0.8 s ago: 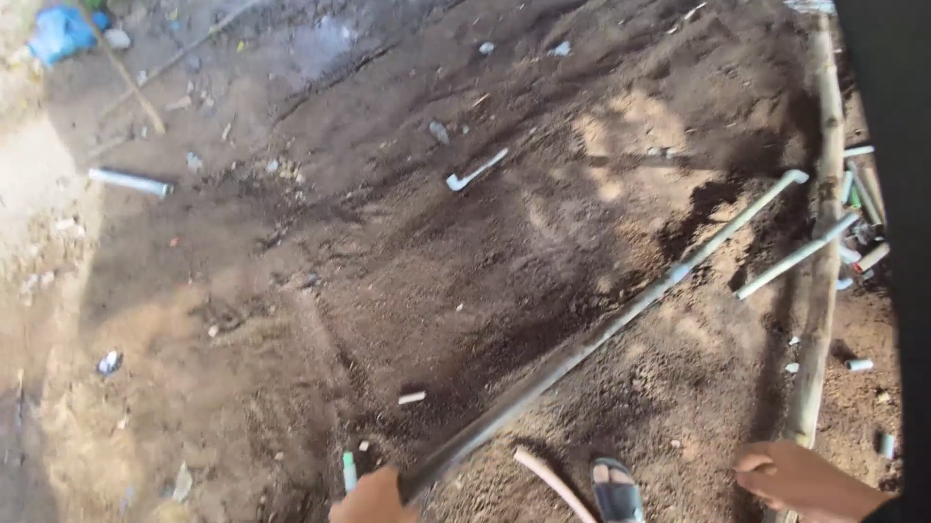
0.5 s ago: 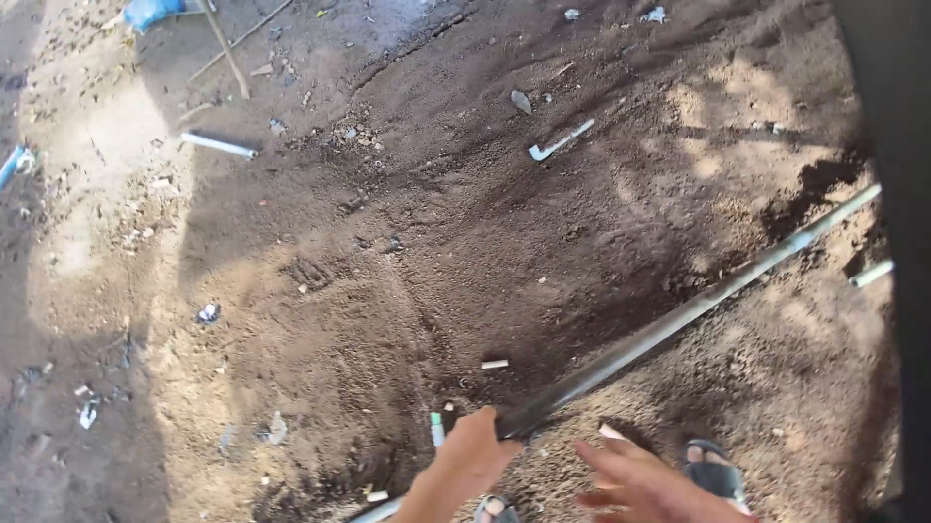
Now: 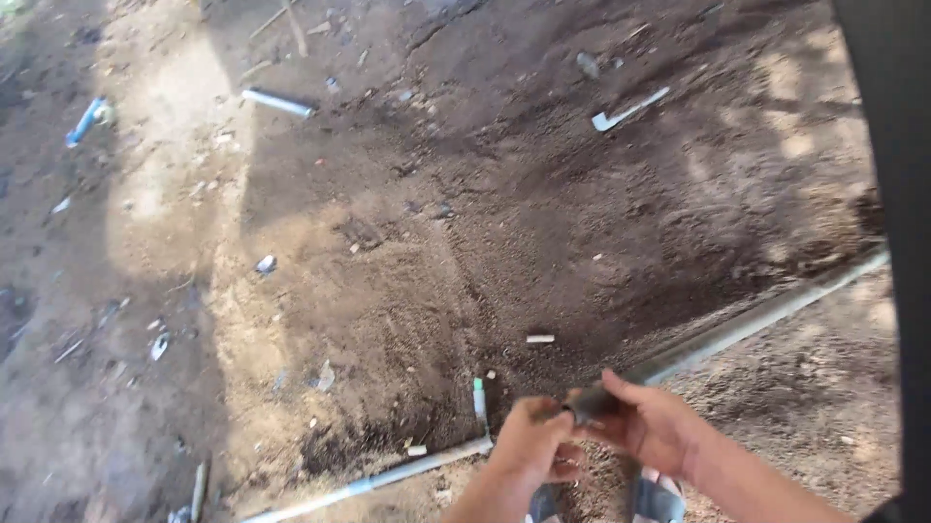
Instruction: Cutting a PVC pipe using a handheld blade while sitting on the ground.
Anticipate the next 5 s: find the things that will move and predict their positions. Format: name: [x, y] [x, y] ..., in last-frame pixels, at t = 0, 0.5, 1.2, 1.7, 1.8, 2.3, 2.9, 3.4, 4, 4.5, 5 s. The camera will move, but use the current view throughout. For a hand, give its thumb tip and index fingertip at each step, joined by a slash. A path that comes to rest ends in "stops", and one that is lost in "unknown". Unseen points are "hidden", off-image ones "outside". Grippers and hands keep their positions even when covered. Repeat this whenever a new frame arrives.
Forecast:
long gray PVC pipe with elbow: [756, 318] [676, 282] [559, 272] [542, 277] [539, 283] [547, 298] stops
short gray pipe with green insert: [479, 402] [479, 402] [479, 402] [477, 365] [473, 353] [487, 359] [466, 311] [498, 344] [507, 336] [496, 277] [494, 294]
long gray PVC pipe with socket joint: [371, 482] [371, 482] [371, 482] [371, 482] [371, 482] [371, 482] [405, 439] [417, 427] stops
left hand: [564, 422]/[551, 409] [424, 398]/[396, 377] [472, 306]/[439, 298] [479, 325]/[473, 310] [468, 312]/[465, 299] [455, 350]/[453, 342] [465, 417]/[454, 393] [464, 396]/[460, 386] [470, 396]/[464, 384] stops
right hand: [603, 375]/[584, 385] [558, 342]/[552, 348] [510, 283]/[506, 286] [493, 320]/[489, 308] [489, 334]/[482, 316] [476, 357]/[476, 344] [446, 290]/[446, 295] [491, 303]/[495, 314] [496, 295]/[502, 302] [487, 300]/[494, 317] [476, 288]/[487, 303]

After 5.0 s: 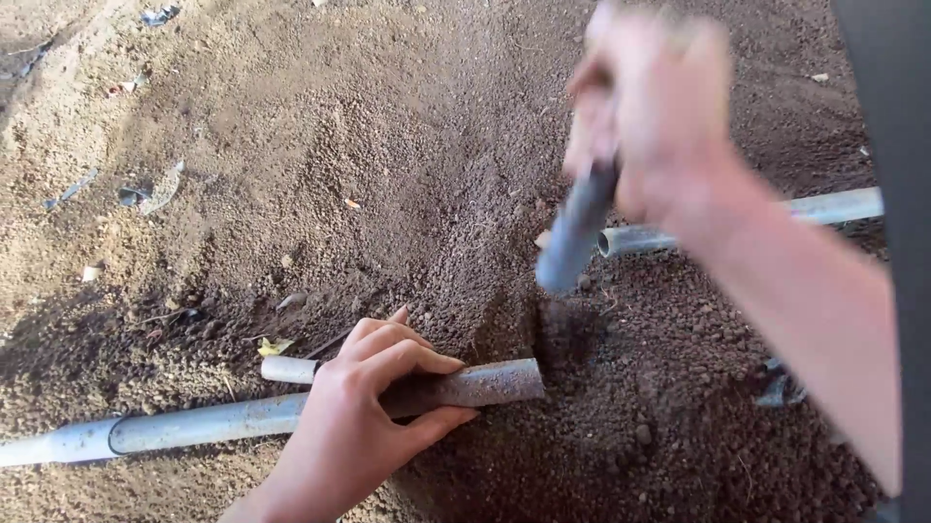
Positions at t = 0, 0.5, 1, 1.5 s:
short gray pipe with green insert: [594, 189] [578, 357] [595, 361] [561, 357]
long gray PVC pipe with socket joint: [255, 418] [254, 423] [248, 437] [229, 471]
left hand: [465, 419]/[450, 376] [466, 421]/[450, 378] [467, 419]/[450, 384] [450, 435]/[438, 411]
right hand: [570, 98]/[593, 134] [542, 240]/[554, 266] [566, 270]/[571, 304] [569, 257]/[574, 288]

